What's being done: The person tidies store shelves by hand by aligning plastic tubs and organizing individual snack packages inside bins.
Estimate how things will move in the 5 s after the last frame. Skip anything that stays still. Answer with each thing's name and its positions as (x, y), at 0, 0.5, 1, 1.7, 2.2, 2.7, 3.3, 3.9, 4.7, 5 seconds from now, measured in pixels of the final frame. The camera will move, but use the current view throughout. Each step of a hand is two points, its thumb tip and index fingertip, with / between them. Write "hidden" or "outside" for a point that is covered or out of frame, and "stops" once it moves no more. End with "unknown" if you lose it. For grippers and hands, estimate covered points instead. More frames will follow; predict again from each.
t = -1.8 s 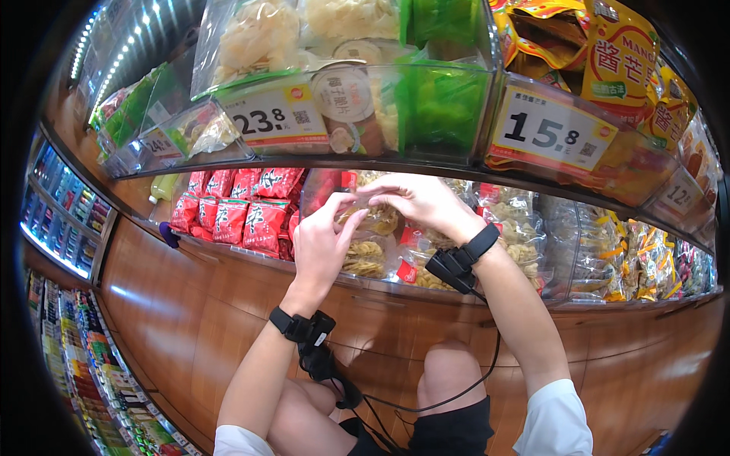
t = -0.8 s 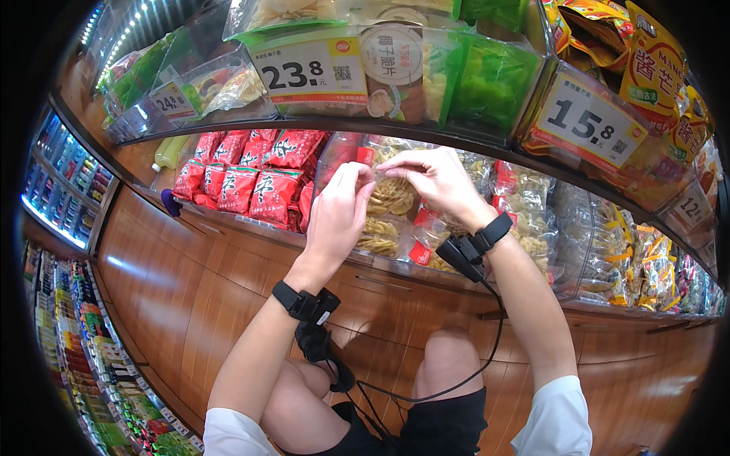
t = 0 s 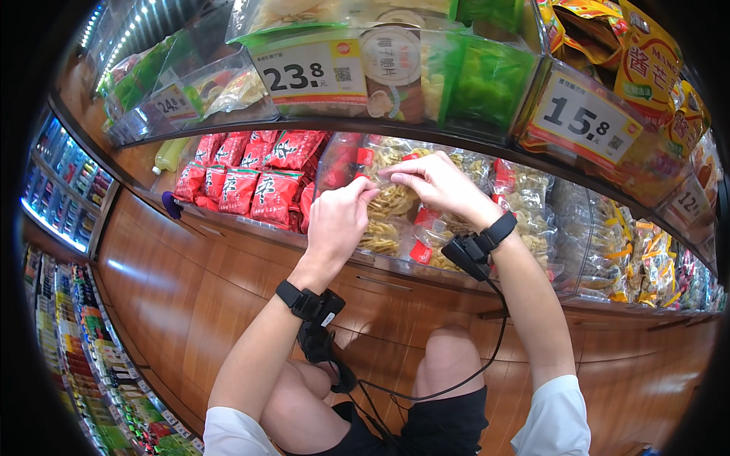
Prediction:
clear bag of banana chips with red label: (389, 198) (385, 199) (375, 201) (380, 192) (376, 194) (383, 193) (378, 186) (380, 192) (376, 176) (374, 180)
left hand: (370, 188)/(368, 185) (364, 185)/(364, 174) (349, 191)/(361, 169) (362, 214)/(372, 206) (349, 235)/(371, 208) (356, 229)/(377, 199) (361, 216)/(376, 195) (368, 183)/(374, 160) (357, 172)/(349, 175) (352, 173)/(346, 176)
right hand: (392, 177)/(382, 171) (386, 180)/(389, 176) (392, 200)/(393, 191) (393, 178)/(401, 167) (391, 189)/(391, 173) (393, 197)/(387, 178) (394, 195)/(391, 173) (388, 204)/(392, 180) (394, 157)/(395, 153) (391, 159)/(396, 157)

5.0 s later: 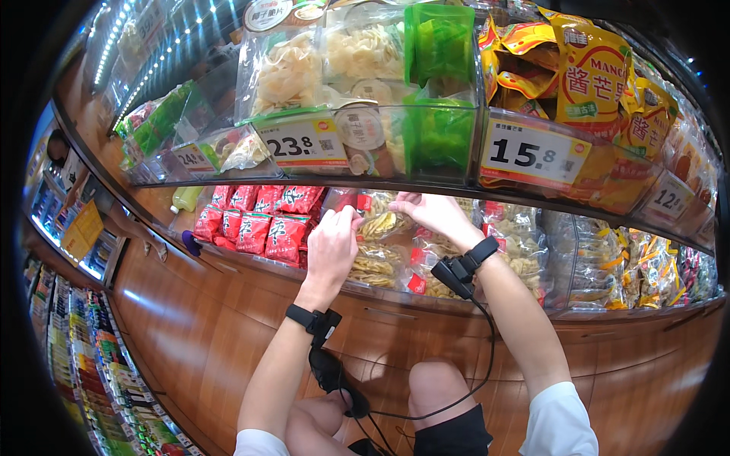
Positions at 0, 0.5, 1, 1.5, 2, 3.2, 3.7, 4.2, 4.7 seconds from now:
right hand: (393, 201)/(398, 198) (395, 207)/(390, 201) (395, 200)/(397, 196) (392, 203)/(398, 200) (397, 189)/(400, 187) (394, 186)/(392, 184) (391, 187)/(393, 180) (380, 206)/(381, 202) (392, 202)/(392, 199)

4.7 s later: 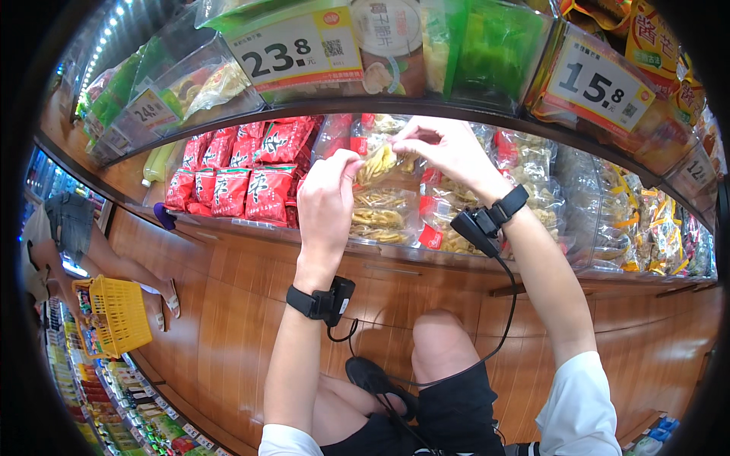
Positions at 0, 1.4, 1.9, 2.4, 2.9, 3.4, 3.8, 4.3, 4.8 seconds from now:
clear bag of banana chips with red label: (380, 163) (394, 186) stops
clear bag of banana chips with red label: hidden hidden hidden hidden (408, 153) (393, 153) (395, 156) (400, 151) (392, 161)
left hand: (354, 158)/(353, 158) (388, 171)/(383, 167) (382, 170)/(376, 169) (382, 172)/(377, 172) (396, 180)/(384, 160) (395, 173)/(388, 159) (392, 168)/(388, 152) (389, 164)/(380, 158) (386, 158)/(378, 149)
right hand: (398, 144)/(395, 141) (443, 128)/(451, 108) (486, 100)/(490, 86) (467, 103)/(469, 92) (409, 135)/(427, 130) (425, 115)/(434, 117) (411, 123)/(411, 116) (412, 119)/(413, 111) (398, 149)/(388, 143)

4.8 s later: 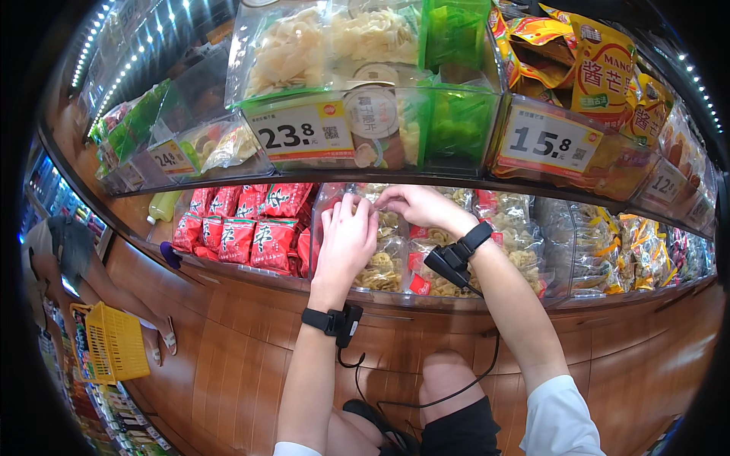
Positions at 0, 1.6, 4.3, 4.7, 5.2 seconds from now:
left hand: (375, 214)/(369, 205) (363, 199)/(364, 203) (359, 198)/(361, 200) (360, 192)/(365, 195) (364, 192)/(365, 193)

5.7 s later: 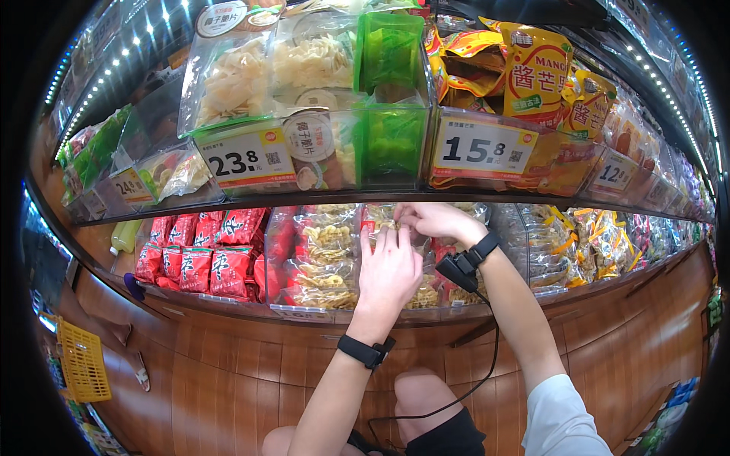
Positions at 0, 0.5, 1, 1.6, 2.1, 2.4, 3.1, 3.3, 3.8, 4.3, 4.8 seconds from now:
left hand: (411, 246)/(402, 227) (403, 249)/(393, 232) (405, 251)/(392, 230) (402, 249)/(393, 231) (406, 251)/(395, 230) (408, 253)/(395, 234) (412, 256)/(399, 239) (415, 255)/(402, 236) (419, 238)/(411, 221) stops
right hand: (403, 221)/(398, 215) (389, 224)/(381, 211) (389, 224)/(382, 216) (397, 220)/(385, 202) (387, 225)/(381, 202) (399, 227)/(384, 207) (392, 208)/(389, 199) (391, 206)/(389, 198) (468, 214)/(447, 195) (492, 275)/(487, 266) (550, 265)/(549, 253)

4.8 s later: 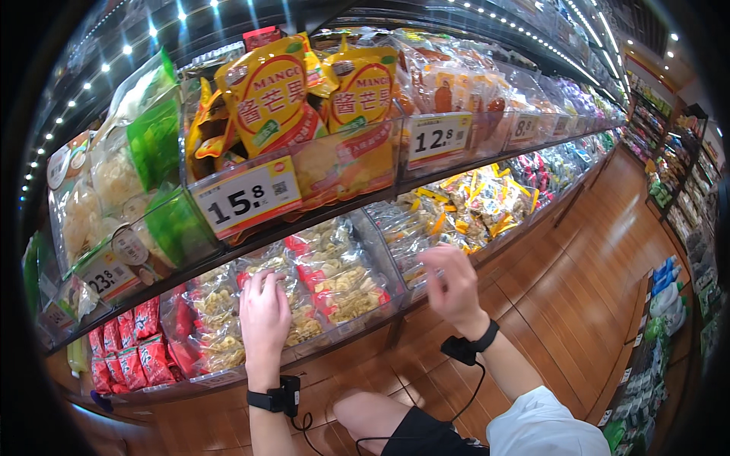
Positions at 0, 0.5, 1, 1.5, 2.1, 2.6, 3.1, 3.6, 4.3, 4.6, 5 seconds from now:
right hand: (429, 265)/(421, 255) (449, 257)/(444, 240) (399, 231)/(396, 220) (355, 185)/(366, 171) (354, 182)/(365, 165) (362, 184)/(372, 164) (364, 186)/(374, 163) (364, 199)/(374, 170) (381, 200)/(385, 194) (394, 234)/(389, 220) (407, 261)/(400, 237)

